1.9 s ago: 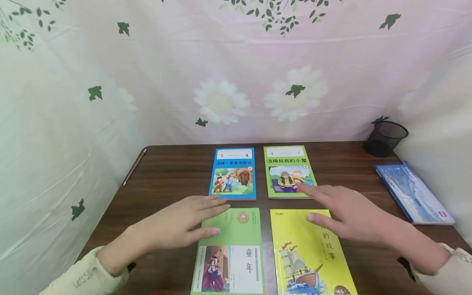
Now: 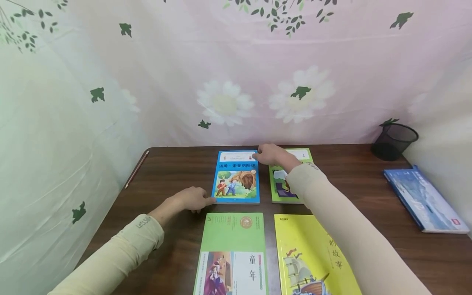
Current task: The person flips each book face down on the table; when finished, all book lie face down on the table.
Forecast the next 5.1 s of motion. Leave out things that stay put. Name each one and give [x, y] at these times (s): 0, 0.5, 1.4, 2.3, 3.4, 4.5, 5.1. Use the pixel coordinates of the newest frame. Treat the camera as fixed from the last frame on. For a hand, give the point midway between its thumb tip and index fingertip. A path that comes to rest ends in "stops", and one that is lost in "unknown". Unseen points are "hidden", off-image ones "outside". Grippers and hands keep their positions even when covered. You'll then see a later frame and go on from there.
left hand: [213, 206] [213, 206] [215, 208] [216, 211] [214, 209] [213, 205] [220, 196]

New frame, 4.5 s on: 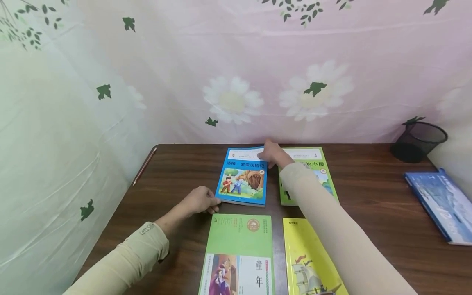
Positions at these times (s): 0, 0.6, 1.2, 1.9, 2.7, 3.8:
blue children's book: [243, 175] [244, 176] [241, 175] [234, 170] [237, 172] [246, 173]
left hand: [220, 206] [227, 198] [223, 193] [218, 186] [226, 185] [242, 181]
right hand: [265, 150] [266, 150] [264, 153] [246, 144] [231, 131] [243, 127]

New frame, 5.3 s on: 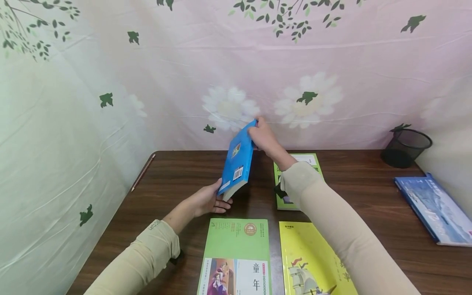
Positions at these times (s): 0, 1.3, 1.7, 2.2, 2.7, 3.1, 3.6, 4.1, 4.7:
blue children's book: [238, 160] [240, 169] [238, 175] [238, 178] stops
left hand: [229, 186] [223, 193] [221, 197] [221, 199] [221, 201] [221, 202] [220, 205] stops
right hand: [257, 123] [259, 141] [258, 147] [259, 154] stops

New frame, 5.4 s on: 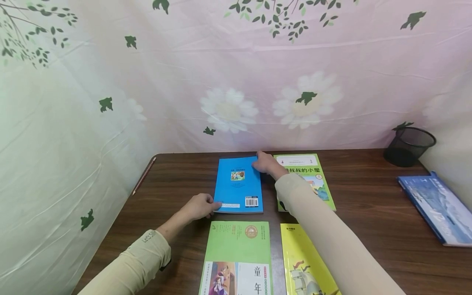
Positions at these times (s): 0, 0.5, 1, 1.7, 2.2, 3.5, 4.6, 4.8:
left hand: [220, 209] [220, 208] [219, 204] [262, 193] [280, 205] [286, 207] stops
right hand: [259, 158] [263, 156] [290, 151] [322, 152] [323, 156] [316, 159] stops

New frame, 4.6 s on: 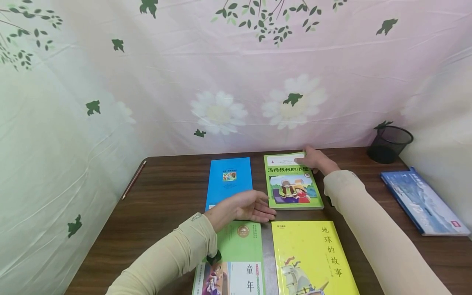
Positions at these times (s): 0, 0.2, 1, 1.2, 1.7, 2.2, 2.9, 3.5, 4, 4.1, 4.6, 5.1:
lime green cartoon-cover book: [292, 179] [292, 179] [292, 179] [292, 179] [292, 180] [291, 179] [293, 179] [293, 179] [297, 180] [298, 179] [302, 177] [301, 169]
left hand: [275, 202] [275, 203] [277, 200] [281, 201] [282, 200] [279, 191] [285, 193] [287, 194] [291, 193] [293, 192] [295, 192] [291, 195]
right hand: [305, 155] [305, 155] [305, 155] [305, 157] [306, 158] [301, 154] [272, 144] [276, 150] [281, 147] [282, 147] [292, 141] [300, 129]

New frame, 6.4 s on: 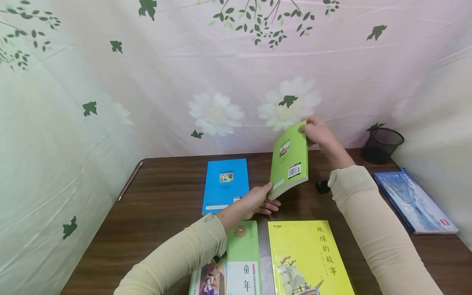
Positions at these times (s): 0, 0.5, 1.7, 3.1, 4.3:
lime green cartoon-cover book: [289, 160] [289, 160] [289, 162] [290, 167] [288, 177]
right hand: [305, 124] [306, 125] [304, 128] [303, 138] [301, 150]

